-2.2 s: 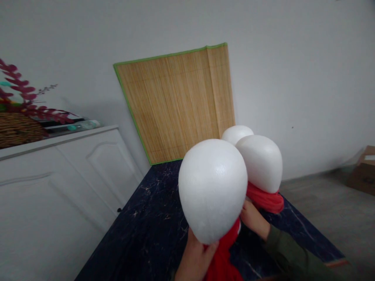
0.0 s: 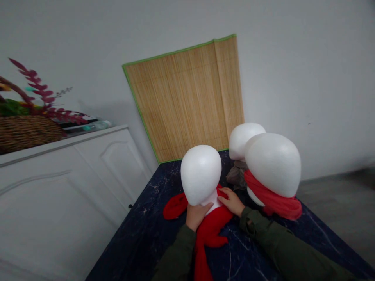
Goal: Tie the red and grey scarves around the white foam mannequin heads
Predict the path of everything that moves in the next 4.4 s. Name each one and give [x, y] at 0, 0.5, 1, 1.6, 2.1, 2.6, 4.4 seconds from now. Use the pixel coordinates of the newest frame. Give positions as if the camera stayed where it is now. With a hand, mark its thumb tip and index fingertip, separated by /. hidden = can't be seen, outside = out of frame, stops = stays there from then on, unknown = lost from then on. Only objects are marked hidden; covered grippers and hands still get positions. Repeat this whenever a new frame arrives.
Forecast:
small white foam mannequin head: [201, 178] [141, 177] [145, 175] [151, 173] stops
deep red scarf: [211, 226] [215, 218] [207, 209] [213, 216] [218, 212] [215, 221] [203, 226]
left hand: [210, 203]/[204, 192] [164, 193]/[155, 188] unknown
right hand: [220, 197]/[217, 190] [228, 208]/[222, 205] [219, 241]/[211, 234] [218, 239]/[211, 232] [217, 229]/[212, 219] [220, 243]/[209, 229] [303, 189]/[299, 185]

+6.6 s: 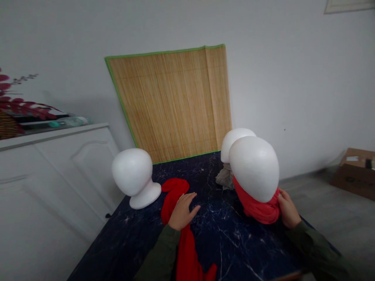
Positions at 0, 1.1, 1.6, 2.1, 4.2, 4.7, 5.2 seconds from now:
large white foam mannequin head: [255, 173] [190, 185] [198, 185] [213, 176] [212, 176] [198, 203] [50, 251]
coral red scarf: [260, 208] [201, 227] [205, 226] [197, 212] [232, 222] [216, 225] [201, 228]
left hand: [198, 207]/[197, 195] [191, 224]/[184, 191] [193, 209]/[188, 191] [181, 205]/[180, 192] [170, 198]/[161, 189] [191, 235]/[194, 201] [112, 249]/[100, 260]
right hand: [273, 194]/[271, 188] [218, 198]/[216, 194] [219, 197]/[217, 197] [221, 195]/[216, 192] unknown

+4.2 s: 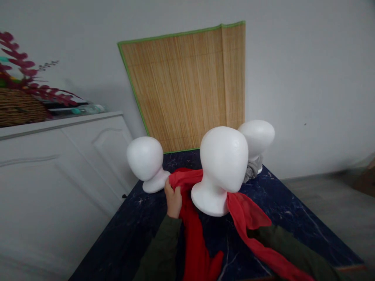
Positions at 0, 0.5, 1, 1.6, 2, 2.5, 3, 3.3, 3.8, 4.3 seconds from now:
large white foam mannequin head: [221, 168] [207, 193] [79, 219] [118, 197] [118, 193] [115, 194] [117, 195] [116, 195] stops
large white foam mannequin head: [258, 140] [258, 140] [258, 140] [258, 140] [258, 140] [258, 140] [258, 140] [258, 140] [254, 142] [244, 142]
coral red scarf: [241, 215] [224, 216] [209, 216] [211, 218] [211, 216] [223, 220] [217, 217] [191, 216] [199, 205] [199, 205]
grey scarf: [253, 168] [253, 168] [253, 168] [253, 168] [253, 168] [253, 168] [253, 168] [253, 168] [245, 169] [242, 168]
left hand: [180, 185]/[171, 176] [200, 221]/[203, 190] [128, 224]/[119, 232] [134, 217]/[124, 223] [126, 218]/[122, 221] [122, 219]/[120, 213] [139, 217]/[117, 212] [139, 218]/[118, 212] unknown

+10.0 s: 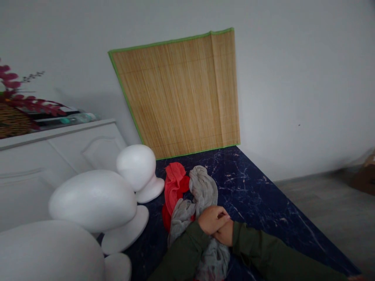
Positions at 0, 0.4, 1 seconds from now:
grey scarf: [199, 205] [199, 205] [206, 223]
left hand: [228, 218]/[229, 217] [229, 218]/[229, 218] [205, 201]/[204, 199]

